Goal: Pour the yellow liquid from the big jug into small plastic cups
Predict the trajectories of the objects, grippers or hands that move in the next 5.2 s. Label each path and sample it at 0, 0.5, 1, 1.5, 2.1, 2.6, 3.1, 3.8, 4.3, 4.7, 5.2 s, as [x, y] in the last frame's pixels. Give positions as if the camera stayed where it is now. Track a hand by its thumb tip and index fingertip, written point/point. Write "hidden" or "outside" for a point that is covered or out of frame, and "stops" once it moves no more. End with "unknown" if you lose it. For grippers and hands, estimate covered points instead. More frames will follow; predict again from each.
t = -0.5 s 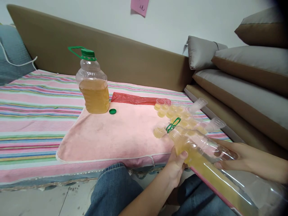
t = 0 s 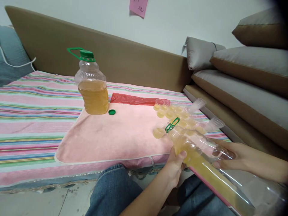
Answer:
large uncapped clear jug with green handle: [221, 172] [217, 174] [206, 161] [143, 110] [93, 106] [87, 111] [85, 108] [83, 104] stops
small clear plastic cup: [158, 131] [158, 131] [158, 131] [158, 131] [158, 131] [158, 131] [158, 131] [158, 131] [158, 131] [158, 130] [163, 122]
left hand: [186, 151]/[186, 140] [184, 150]/[181, 138] [156, 141]/[162, 138] [79, 151]/[76, 147] [65, 165]/[63, 180] [62, 161]/[66, 170] [61, 159]/[54, 179] [63, 156]/[55, 163] [150, 139]/[143, 131] [163, 133]/[150, 120] [168, 123]/[158, 111]
right hand: [212, 160]/[200, 143] [207, 161]/[199, 140] [205, 164]/[204, 134] [138, 130]/[153, 104] [90, 118]/[103, 100] [85, 123]/[97, 102] unknown

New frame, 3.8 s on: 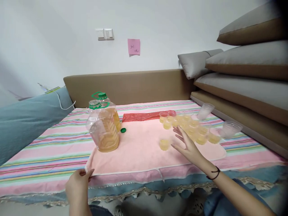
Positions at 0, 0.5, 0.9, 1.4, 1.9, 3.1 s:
small clear plastic cup: [165, 143] [165, 143] [164, 141] [169, 133] [171, 129] [170, 129]
left hand: [93, 168]/[88, 173] [154, 150]/[148, 144] [168, 144]/[154, 133] [173, 134]/[161, 124] [176, 130]/[165, 120] [175, 129]/[165, 121]
right hand: [172, 143]/[177, 125] [178, 145]/[176, 141] [176, 147]/[172, 141] [178, 142]/[176, 137] stops

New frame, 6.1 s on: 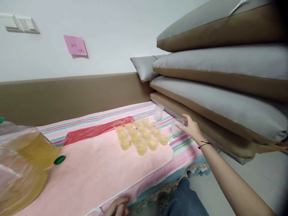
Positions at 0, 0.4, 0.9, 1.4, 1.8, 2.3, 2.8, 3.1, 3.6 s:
large uncapped clear jug with green handle: [17, 182] [17, 182] [17, 182] [17, 182] [17, 182] [17, 182] [17, 182] [17, 182] [12, 185]
small clear plastic cup: [177, 125] [168, 117] [112, 164] [108, 173] [109, 172] [107, 175] stops
right hand: [176, 125]/[182, 115] [168, 119]/[175, 104] [108, 167]/[112, 147] [101, 181]/[106, 158] [101, 185]/[105, 160] [105, 179]/[105, 160] [54, 209]/[38, 201] [2, 215]/[25, 178] unknown

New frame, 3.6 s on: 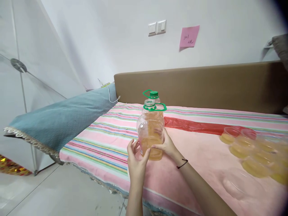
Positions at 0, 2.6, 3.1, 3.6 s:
large uncapped clear jug with green handle: [151, 132] hidden outside hidden
left hand: [148, 148]/[134, 139] [152, 156]/[146, 152] outside outside

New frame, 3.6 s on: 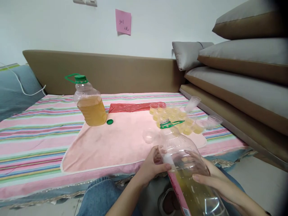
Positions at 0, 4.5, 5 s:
large uncapped clear jug with green handle: [189, 175] [196, 165] [197, 165]
left hand: [171, 168]/[166, 148] [173, 165]/[177, 154] [173, 165]/[177, 154]

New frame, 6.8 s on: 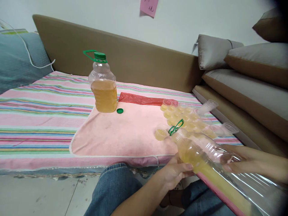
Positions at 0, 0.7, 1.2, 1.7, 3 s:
large uncapped clear jug with green handle: [223, 172] [218, 171] [210, 170] [145, 123] [89, 106]
left hand: [197, 168]/[195, 156] [191, 162]/[189, 152] [172, 148]/[174, 135] [75, 143]/[91, 130] [97, 140]/[97, 132]

